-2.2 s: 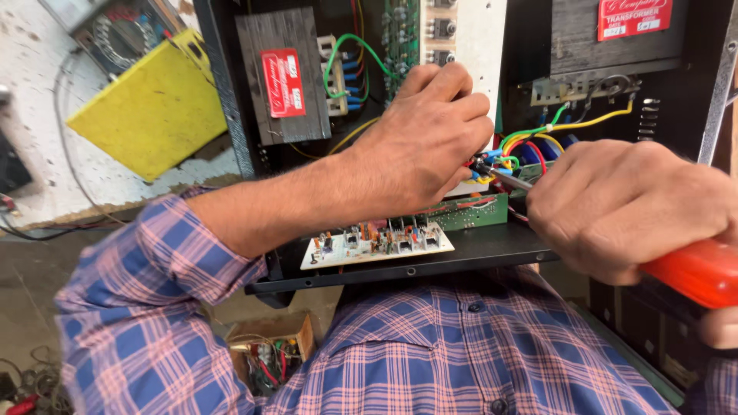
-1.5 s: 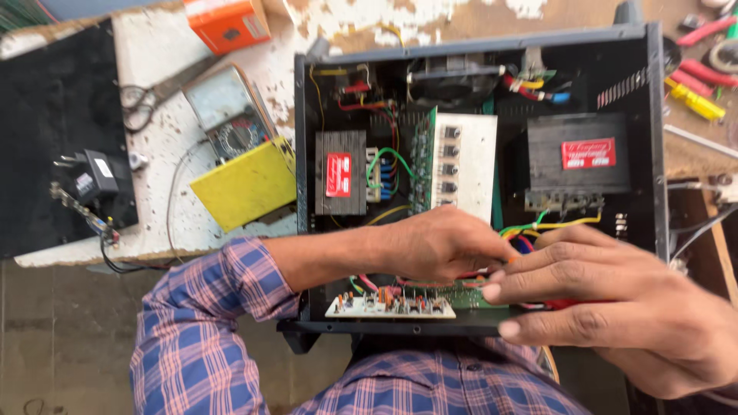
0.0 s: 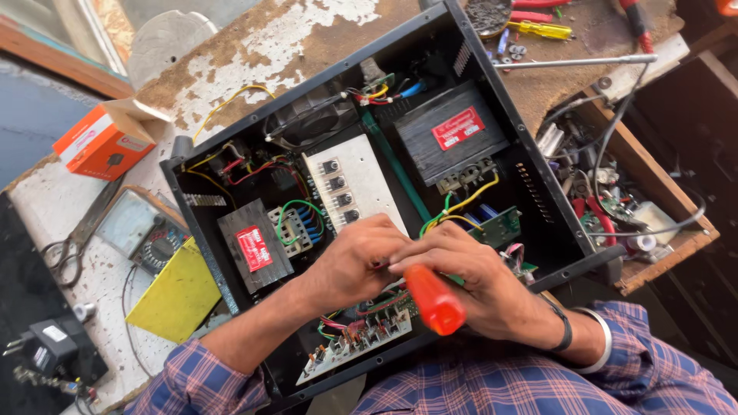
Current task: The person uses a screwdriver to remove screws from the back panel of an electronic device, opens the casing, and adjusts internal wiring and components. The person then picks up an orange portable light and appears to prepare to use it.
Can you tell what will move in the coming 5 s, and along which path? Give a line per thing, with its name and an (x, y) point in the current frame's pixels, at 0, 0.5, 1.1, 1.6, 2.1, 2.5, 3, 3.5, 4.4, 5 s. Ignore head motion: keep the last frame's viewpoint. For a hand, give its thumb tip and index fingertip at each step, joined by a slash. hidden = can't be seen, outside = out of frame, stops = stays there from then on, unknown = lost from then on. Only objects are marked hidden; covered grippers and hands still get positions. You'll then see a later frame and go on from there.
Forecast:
orange-handled screwdriver: (424, 286) (422, 281) (451, 232) (463, 244) (490, 225) (506, 214) (483, 256) (549, 38) (462, 156) (430, 238)
square rectifier with colored wires: hidden hidden (393, 249) (395, 249) (388, 252) (369, 250) (374, 242) (378, 236) (369, 213) (370, 212)
left hand: (404, 271)/(407, 261) (395, 275)/(400, 256) (391, 278)/(394, 226) (393, 274)/(391, 228) (390, 250)/(385, 239) (386, 231)/(369, 146) (410, 261)/(403, 164) (373, 264)/(369, 220) (371, 227)/(359, 213) (373, 229)/(356, 209)
right hand: (417, 291)/(396, 263) (404, 279)/(397, 263) (415, 247)/(410, 206) (426, 248)/(436, 194) (440, 231)/(456, 176) (442, 227)/(438, 187) (465, 253)/(452, 225) (526, 56)/(530, 52) (445, 199)/(440, 183) (418, 226)/(415, 209)

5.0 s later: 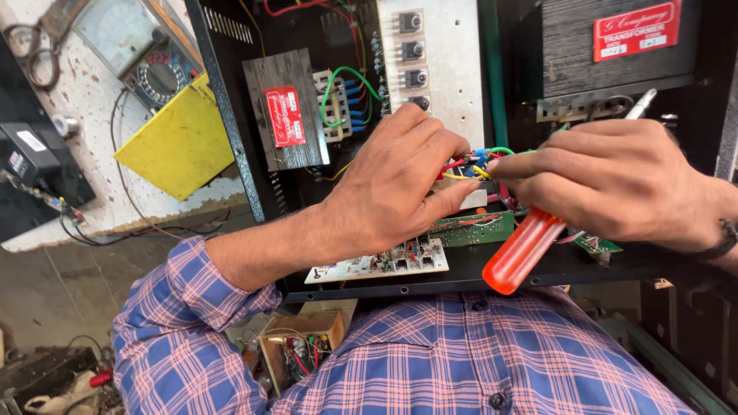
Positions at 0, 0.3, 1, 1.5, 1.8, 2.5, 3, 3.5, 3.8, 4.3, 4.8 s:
orange-handled screwdriver: (542, 227) (544, 220) (567, 148) (554, 186) (574, 171) (550, 247) (652, 128) (570, 250) (608, 241) (698, 158) (606, 236)
square rectifier with colored wires: (474, 166) (472, 165) (484, 157) (477, 177) (477, 175) (480, 186) (476, 166) (478, 174) (474, 175) (470, 166) (476, 170)
left hand: (473, 192)/(459, 157) (471, 202)/(457, 159) (459, 177)/(478, 138) (482, 215)/(473, 163) (483, 216)/(477, 160) (488, 223)/(481, 167) (470, 189)/(464, 159) (463, 186)/(459, 173) (461, 186)/(450, 177) (467, 196)/(461, 164) (470, 194)/(468, 167)
right hand: (528, 204)/(539, 184) (522, 198)/(540, 176) (517, 152)/(548, 133) (505, 184)/(533, 160) (509, 176)/(545, 157) (529, 212)/(541, 203) (601, 210)/(612, 181) (550, 241)/(510, 183) (558, 221)/(535, 169) (613, 151)/(608, 124) (561, 206)/(536, 165)

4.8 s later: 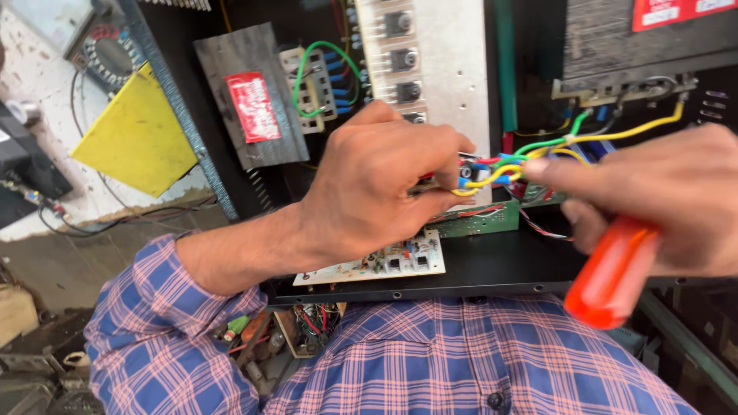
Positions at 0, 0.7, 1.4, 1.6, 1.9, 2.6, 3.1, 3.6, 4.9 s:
orange-handled screwdriver: (625, 248) (605, 261) (704, 312) outside outside (731, 167) (717, 318) (567, 266) (585, 245)
left hand: (462, 199)/(457, 170) (461, 203)/(443, 168) (462, 194)/(460, 163) (460, 194)/(462, 166) (454, 197)/(460, 167) (458, 199)/(459, 172) (463, 206)/(468, 155) (475, 216)/(469, 157) (471, 225)/(482, 146)
right hand: (575, 207)/(544, 161) (576, 257)/(518, 193) (611, 263)/(623, 231) (667, 223)/(693, 185) (678, 186)/(695, 147) (669, 203)/(677, 154) (622, 282)/(555, 208) (588, 272)/(496, 196) (537, 224)/(525, 180)

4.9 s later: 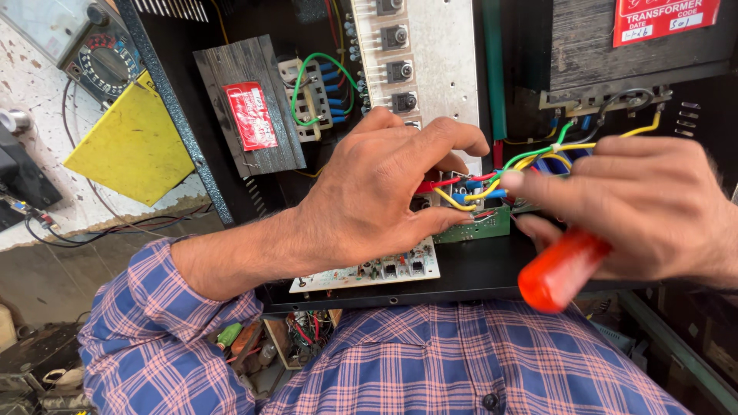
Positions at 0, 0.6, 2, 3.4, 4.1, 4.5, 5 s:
orange-handled screwdriver: (580, 251) (532, 245) (531, 207) (500, 249) (506, 224) (508, 230) (515, 220)
square rectifier with colored wires: (466, 189) (459, 191) (469, 185) (459, 186) (466, 173) stops
left hand: (468, 232)/(479, 154) (475, 238)/(472, 154) (455, 202)/(453, 154) (448, 209)/(431, 181) (453, 196)/(435, 166) (450, 187)/(432, 160) (445, 189)/(429, 164)
right hand: (532, 231)/(521, 187) (521, 223)/(476, 193) (494, 217)/(488, 173) (505, 217)/(483, 185) (508, 211)/(480, 170) (502, 197)/(475, 162) (503, 189)/(479, 164)

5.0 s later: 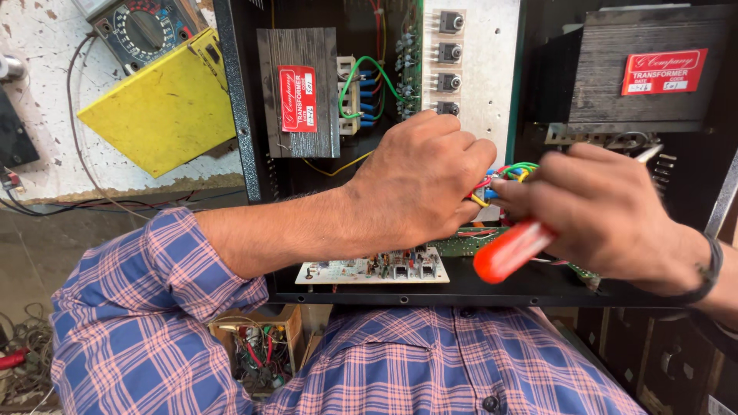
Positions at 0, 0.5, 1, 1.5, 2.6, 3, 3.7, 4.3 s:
orange-handled screwdriver: (529, 237) (529, 239) (574, 188) (573, 196) (605, 172) (608, 171) (581, 177) (578, 151)
square rectifier with colored wires: (488, 188) (485, 183) (494, 181) (497, 185) (498, 182) (496, 182) (504, 173) (506, 174)
left hand: (472, 204)/(464, 178) (469, 200)/(466, 171) (472, 184)/(498, 157) (478, 184)/(494, 160) (487, 202)/(493, 162) (481, 207)/(491, 163) (508, 193)/(520, 120) (510, 171)/(518, 143)
right hand: (519, 209)/(501, 184) (515, 218)/(496, 179) (556, 208)/(524, 167) (537, 222)/(526, 189) (552, 205)/(540, 183) (551, 207)/(538, 184) (535, 192)/(523, 157) (524, 179)/(520, 169)

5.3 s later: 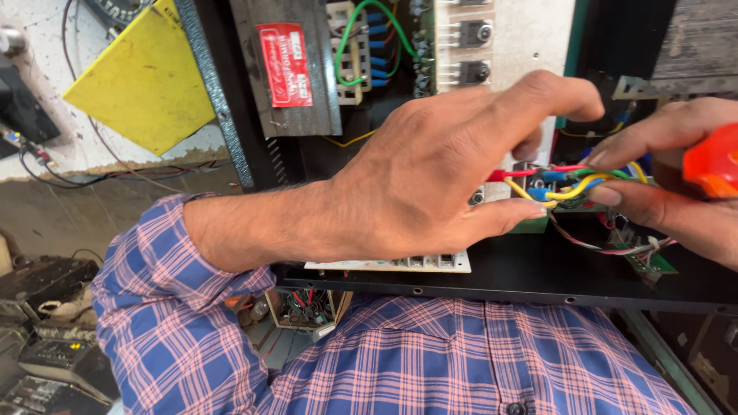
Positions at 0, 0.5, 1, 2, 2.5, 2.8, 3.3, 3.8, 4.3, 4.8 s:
orange-handled screwdriver: (715, 164) (709, 193) (701, 245) (641, 264) outside outside outside outside outside outside
open black amplifier chassis: (528, 71) (528, 71) (528, 71) (528, 71) (528, 71) (528, 71) (528, 71) (488, 99) (482, 65) (497, 14)
square rectifier with colored wires: (536, 184) (544, 185) (540, 208) (524, 217) (508, 198) stops
left hand: (539, 217)/(579, 117) (462, 229)/(454, 111) (496, 226)/(467, 71) (478, 220)/(512, 98) (472, 211)/(516, 100) (470, 204)/(516, 93) (351, 254)/(289, 102) (190, 326)/(222, 229) (213, 306)/(254, 273) (186, 268)/(232, 246)
right hand: (600, 192)/(606, 162) (606, 196)/(617, 169) (608, 238)/(606, 205) (584, 257)/(570, 223) outside unknown

